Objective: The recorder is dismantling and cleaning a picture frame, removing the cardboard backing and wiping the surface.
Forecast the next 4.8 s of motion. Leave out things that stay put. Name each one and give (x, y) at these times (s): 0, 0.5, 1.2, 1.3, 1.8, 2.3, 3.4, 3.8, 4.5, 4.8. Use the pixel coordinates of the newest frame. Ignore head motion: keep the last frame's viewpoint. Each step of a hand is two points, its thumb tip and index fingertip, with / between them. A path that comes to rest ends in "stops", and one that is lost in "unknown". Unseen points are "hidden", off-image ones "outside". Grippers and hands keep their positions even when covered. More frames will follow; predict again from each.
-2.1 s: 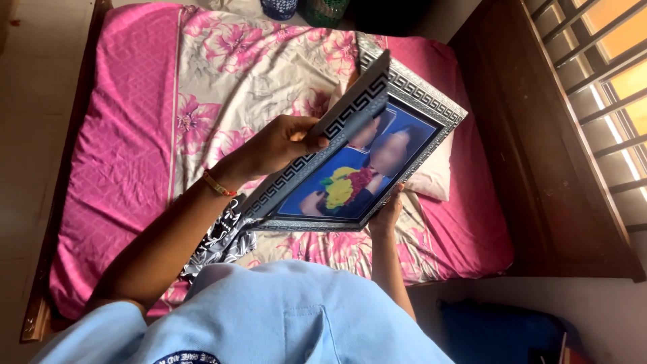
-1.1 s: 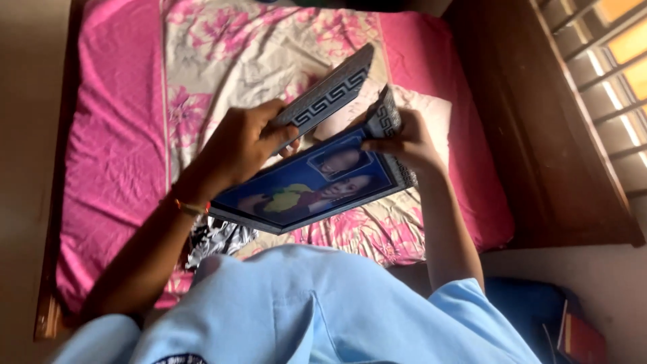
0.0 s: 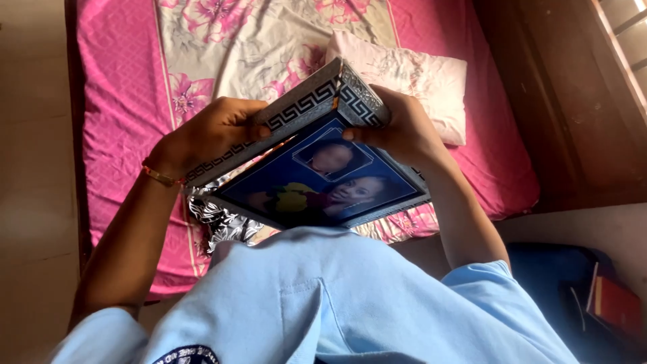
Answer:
silver picture frame with blue portrait: (315, 182) (298, 184) (287, 183) (287, 182) (288, 185) (274, 185) (307, 165) (305, 167) (305, 173) (295, 179)
silver patterned frame side strip: (268, 123) (267, 121) (264, 111) (262, 112) (264, 123) (246, 127) (316, 95) (322, 89) (324, 99) (316, 99)
left hand: (272, 133)/(283, 127) (273, 133)/(276, 119) (290, 127)/(286, 104) (291, 127)/(294, 93) (302, 131)/(304, 100) (308, 137)/(314, 103) (216, 117)/(205, 80) (214, 93)/(209, 76) (227, 116)/(222, 82) (182, 121)/(195, 48)
right hand: (345, 139)/(349, 100) (334, 140)/(338, 103) (327, 135)/(330, 105) (326, 136)/(329, 105) (320, 147)/(322, 113) (316, 143)/(318, 121) (419, 104)/(417, 99) (423, 109)/(416, 107) (423, 121)/(418, 116) (422, 114)/(416, 110)

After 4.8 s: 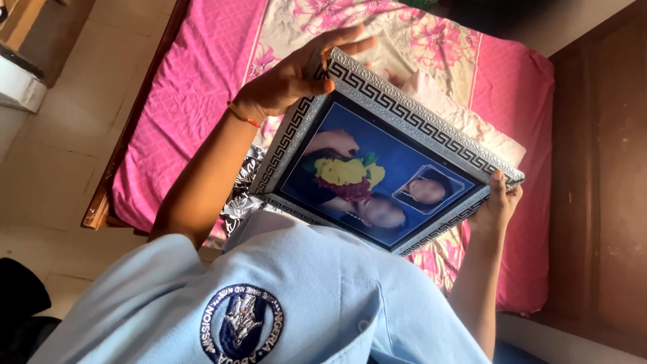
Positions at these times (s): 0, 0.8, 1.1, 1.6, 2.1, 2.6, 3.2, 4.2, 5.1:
silver picture frame with blue portrait: (368, 180) (367, 178) (363, 181) (358, 187) (343, 198) (341, 208) (352, 209) stops
silver patterned frame side strip: (425, 118) (413, 115) (407, 121) (391, 133) (364, 146) (360, 155) (370, 155) (375, 153) (375, 159)
left hand: (332, 88)/(365, 30) (341, 88)/(354, 69) (331, 95)/(347, 76) (332, 115)/(331, 101) (311, 132)/(311, 121) (321, 139)/(322, 128) (328, 133)/(328, 127) (327, 156)/(331, 145) (329, 151)/(336, 125)
right hand: (499, 172)/(492, 167) (487, 164)/(480, 157) (478, 167)/(472, 160) (449, 164)/(445, 160) (423, 166)/(421, 159) (377, 157)/(383, 167) (380, 179)/(395, 180) (388, 176)/(399, 174) (388, 181)/(399, 179)

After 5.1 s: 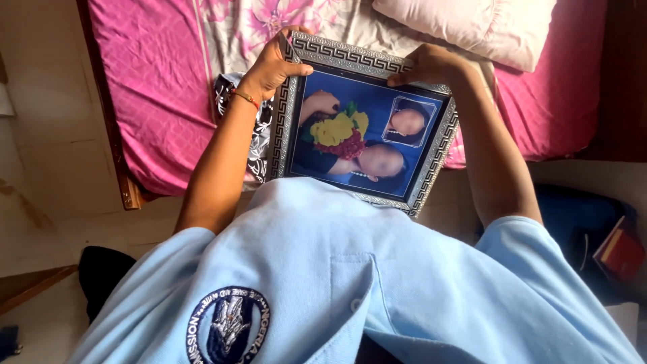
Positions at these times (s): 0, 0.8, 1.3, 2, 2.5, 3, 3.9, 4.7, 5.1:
silver picture frame with blue portrait: (362, 133) (363, 133) (362, 132) (366, 131) (365, 132) (367, 134) (365, 136) (370, 145) (370, 146)
silver patterned frame side strip: (372, 61) (374, 59) (372, 52) (376, 53) (380, 55) (387, 61) (380, 63) (455, 1) outside
left hand: (311, 72)/(309, 34) (310, 73)/(309, 33) (307, 74)/(308, 37) (311, 72)/(314, 47) (312, 73)/(311, 53) (316, 74)/(316, 49) (317, 77)/(321, 49) (317, 86)/(330, 52) (317, 87)/(330, 54)
right hand: (392, 87)/(407, 78) (399, 95)/(409, 78) (398, 86)/(406, 69) (399, 87)/(408, 72) (402, 88)/(409, 72) (414, 99)/(412, 83) (411, 100)/(410, 79) (469, 44)/(438, 15) (472, 40)/(435, 18)

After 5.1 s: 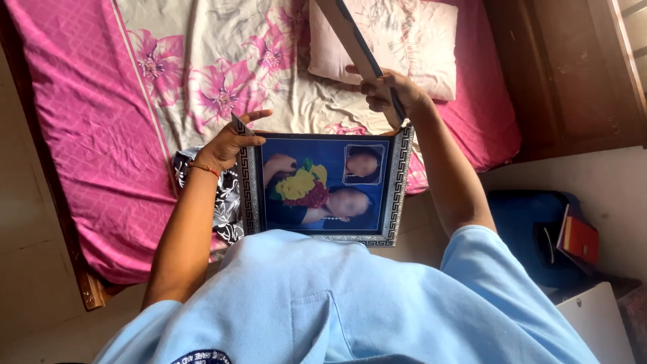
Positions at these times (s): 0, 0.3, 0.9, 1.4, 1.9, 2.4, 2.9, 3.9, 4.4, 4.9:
silver picture frame with blue portrait: (323, 185) (326, 185) (326, 177) (327, 175) (326, 187) (329, 182) (329, 179) (315, 181) stops
silver patterned frame side strip: (359, 49) (330, 78) (324, 112) (323, 104) (324, 114) (325, 116) (326, 113) (319, 118) stops
left hand: (262, 144)/(269, 113) (265, 144)/(271, 116) (265, 136)/(265, 115) (268, 138)/(271, 113) (273, 135)/(275, 124) (263, 125)/(262, 101) (274, 131)/(253, 81) (294, 142)/(296, 120) (308, 124)/(301, 119) (307, 123)/(304, 120)
right hand: (378, 83)/(347, 70) (357, 111)/(343, 85) (353, 120)/(338, 116) (351, 127)/(336, 100) (345, 129)/(337, 109) (345, 124)/(337, 112) (334, 131)/(340, 124) (393, 102)/(407, 94) (376, 135)/(373, 137) (374, 133)/(369, 136)

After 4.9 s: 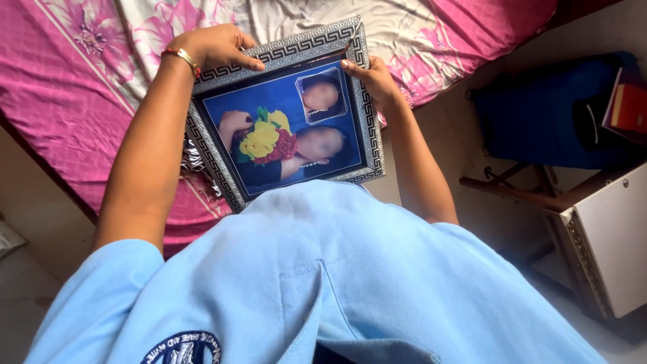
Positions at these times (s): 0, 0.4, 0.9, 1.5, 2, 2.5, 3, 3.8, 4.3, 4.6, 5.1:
silver picture frame with blue portrait: (286, 131) (286, 132) (283, 134) (281, 137) (281, 134) (279, 136) (276, 137) (264, 144) (265, 143) (264, 144) (264, 148)
silver patterned frame side strip: (273, 54) (274, 54) (267, 59) (262, 61) (266, 59) (265, 61) (259, 64) (240, 77) stops
left hand: (261, 69)/(259, 66) (266, 71)/(275, 58) (307, 56)/(295, 55) (302, 62)/(284, 55) (298, 57)/(285, 67) (303, 56)/(283, 71) (298, 62)/(285, 68) (300, 68)/(283, 66) (296, 73)/(283, 67) stops
right hand: (343, 62)/(340, 67) (343, 62)/(340, 66) (340, 65)/(336, 68) (339, 66)/(334, 67) (328, 64)/(327, 69) (339, 55)/(330, 76) (339, 57)/(326, 74) (344, 57)/(325, 68) (340, 59)/(324, 71) (335, 61)/(323, 76) (335, 64)/(322, 74)

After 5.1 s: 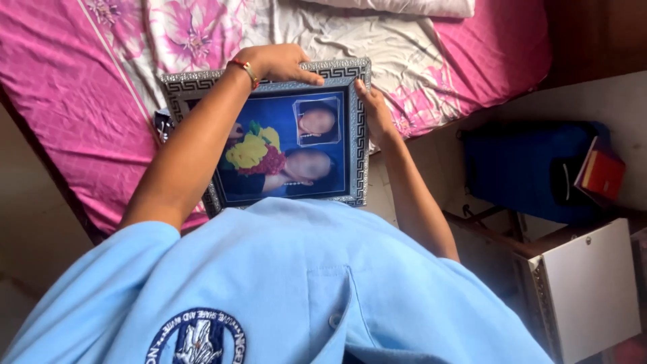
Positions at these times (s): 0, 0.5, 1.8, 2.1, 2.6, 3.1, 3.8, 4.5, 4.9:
silver picture frame with blue portrait: (273, 147) (283, 142) (283, 131) (282, 128) (284, 129) (280, 131) stops
silver patterned frame side strip: (268, 76) (270, 75) (276, 57) (276, 53) (279, 52) (272, 57) stops
left hand: (322, 82)/(306, 75) (329, 84)/(314, 74) (211, 76)/(194, 63) (213, 70)/(193, 58) (207, 61)/(197, 55) (208, 64)/(199, 41) (208, 67)/(193, 37) (200, 54)/(197, 38) (203, 61)/(196, 42)
right hand: (360, 80)/(343, 86) (317, 33)/(324, 46) (305, 58)/(329, 65) (305, 56)/(331, 63) (310, 62)/(348, 61) (305, 66)/(341, 62) (305, 60)/(343, 61) (310, 63)/(351, 58) (309, 66)/(349, 59)

